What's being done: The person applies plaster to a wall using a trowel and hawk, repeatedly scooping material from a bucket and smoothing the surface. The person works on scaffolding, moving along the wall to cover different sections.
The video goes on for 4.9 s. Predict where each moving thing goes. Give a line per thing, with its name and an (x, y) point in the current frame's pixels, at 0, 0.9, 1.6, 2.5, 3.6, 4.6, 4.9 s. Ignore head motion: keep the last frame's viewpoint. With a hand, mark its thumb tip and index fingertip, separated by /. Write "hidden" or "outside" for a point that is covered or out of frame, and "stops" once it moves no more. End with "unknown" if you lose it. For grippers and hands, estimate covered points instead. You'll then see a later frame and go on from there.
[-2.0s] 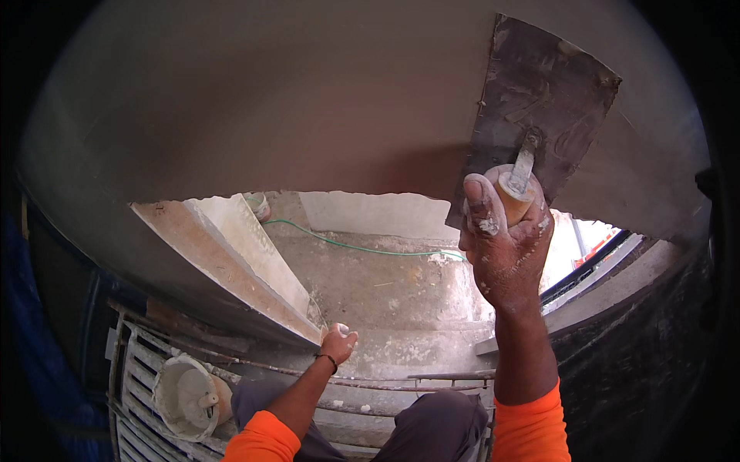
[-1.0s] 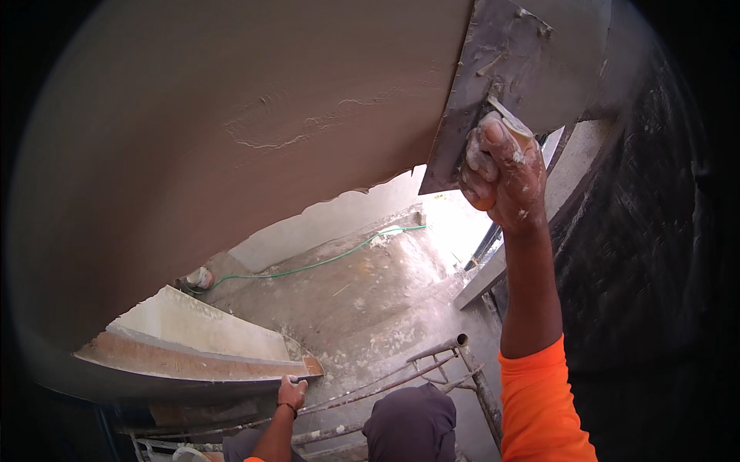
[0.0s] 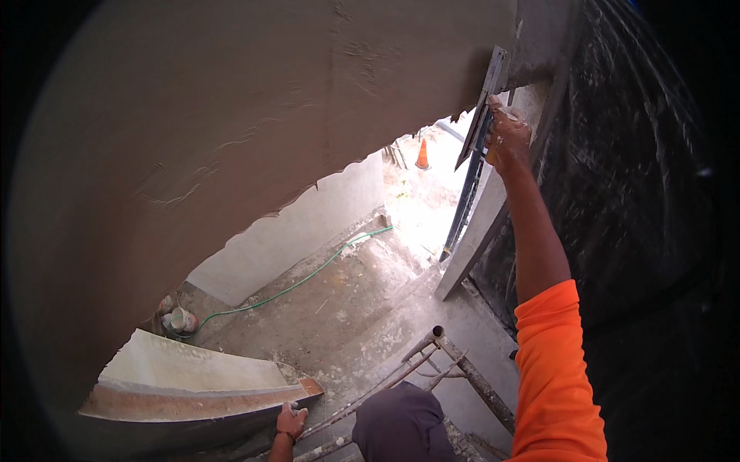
large rectangular steel plastering trowel: (483, 109) (197, 295) (280, 320) (213, 451) (225, 445) outside hidden
left hand: (306, 411)/(294, 406) (306, 399)/(294, 392) (314, 404)/(303, 399) outside outside outside outside
right hand: (487, 98)/(492, 107) (210, 301)/(225, 294) (285, 344)/(305, 335) (205, 439)/(203, 446) (213, 434)/(214, 440) outside unknown

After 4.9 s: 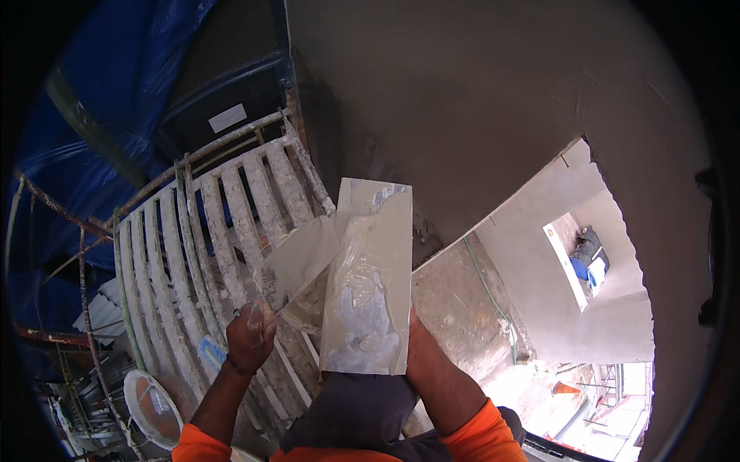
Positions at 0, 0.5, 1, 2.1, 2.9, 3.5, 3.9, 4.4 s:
small wooden-handled scooping trowel: (277, 289) (322, 282) hidden hidden hidden hidden hidden hidden
left hand: (273, 322)/(263, 300) (284, 317)/(286, 290) (339, 279)/(341, 258) (367, 297)/(359, 276) (364, 286)/(364, 268) (365, 297)/(357, 277) (371, 291)/(365, 270) (363, 290)/(363, 262)

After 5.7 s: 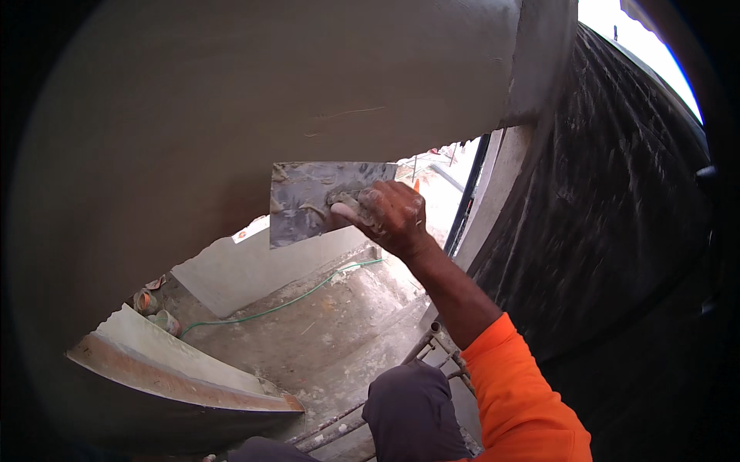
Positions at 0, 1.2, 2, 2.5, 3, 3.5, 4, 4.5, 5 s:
large rectangular steel plastering trowel: (330, 201) (498, 112) (398, 117) (194, 250) (304, 302) (289, 314) (309, 305) (471, 221) (498, 118)
left hand: outside/(214, 456) (231, 437)/(221, 429) (215, 420)/(207, 411) (221, 431)/(211, 420) (304, 428)/(297, 417) (319, 431)/(307, 422) (312, 456)/(298, 450) outside unknown
right hand: (338, 210)/(364, 205) (502, 105)/(508, 120) (401, 124)/(422, 132) (204, 273)/(216, 263) (291, 327)/(305, 318) (282, 358)/(291, 357) (311, 335)/(316, 320) (479, 227)/(481, 212) (509, 124)/(509, 118)

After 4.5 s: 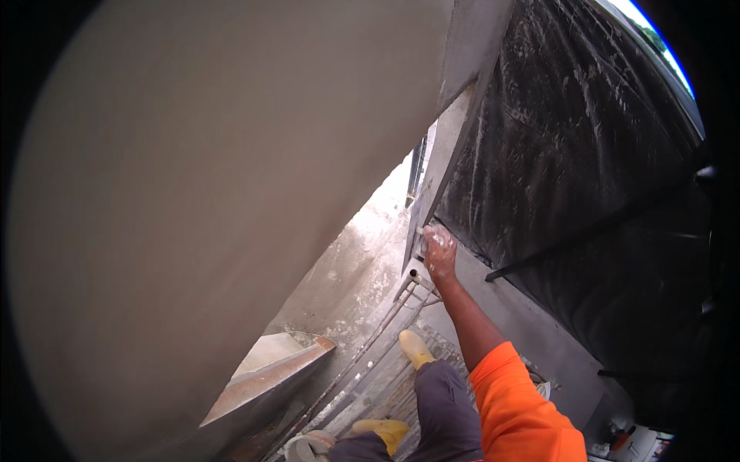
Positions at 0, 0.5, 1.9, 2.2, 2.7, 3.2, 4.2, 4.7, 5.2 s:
large rectangular steel plastering trowel: (415, 237) (432, 121) (271, 292) (237, 363) (292, 261) (356, 261) (310, 230) (222, 367) (334, 362)
right hand: (422, 239)/(422, 229) (443, 124)/(443, 119) (283, 299)/(293, 306) (254, 356)/(260, 361) (304, 266)/(315, 269) (351, 270)/(355, 265) (324, 244)/(327, 244) (231, 375)/(237, 372) (336, 392)/(338, 392)

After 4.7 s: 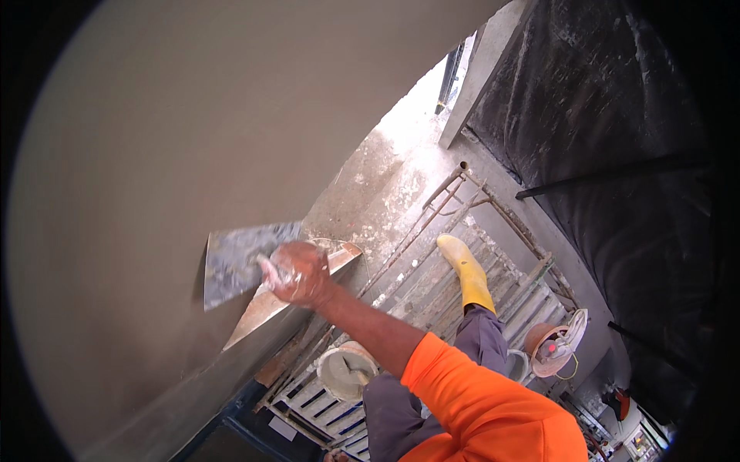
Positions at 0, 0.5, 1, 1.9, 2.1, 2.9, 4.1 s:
large rectangular steel plastering trowel: (254, 261) (423, 234) (293, 334) (216, 333) (234, 310) (394, 109) (529, 71)
left hand: (342, 452)/(341, 450) (362, 441)/(358, 439) (419, 438)/(415, 436) (436, 449)/(439, 451) (438, 446)/(436, 447) (415, 394)/(407, 396) (406, 341)/(395, 344)
right hand: (266, 270)/(275, 265) (423, 278)/(421, 281) (314, 372)/(309, 364) (233, 373)/(236, 362) (248, 355)/(251, 342) (397, 150)/(398, 144) (527, 67)/(528, 84)

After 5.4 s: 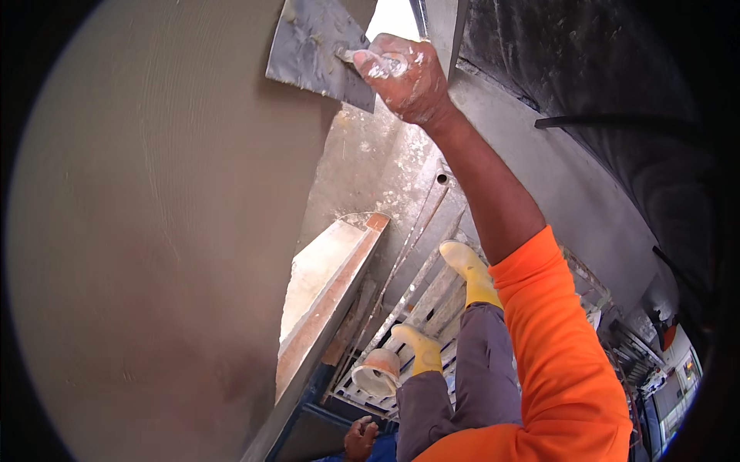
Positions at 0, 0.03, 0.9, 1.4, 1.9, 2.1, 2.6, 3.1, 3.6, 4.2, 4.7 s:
large rectangular steel plastering trowel: (326, 50) (319, 62) (299, 409) (416, 411) (406, 330) (415, 282) (409, 226) (110, 117) outside (167, 56) (260, 234)
left hand: (372, 424)/(369, 418) (372, 424)/(369, 418) (353, 434)/(351, 430) (361, 412)/(363, 411) (391, 401)/(391, 405) (386, 402)/(387, 406) (375, 414)/(377, 414) (370, 430)/(373, 433) (362, 434)/(365, 437) (356, 437)/(358, 442) (346, 431)/(346, 435)
right hand: (360, 68)/(359, 61) (352, 83)/(356, 74) (310, 414)/(314, 409) (447, 418)/(445, 409) (460, 279)/(337, 285) (461, 216)/(323, 216) (471, 131)/(380, 183) (97, 87)/(148, 115) outside (232, 58)/(216, 43) (278, 269)/(289, 249)

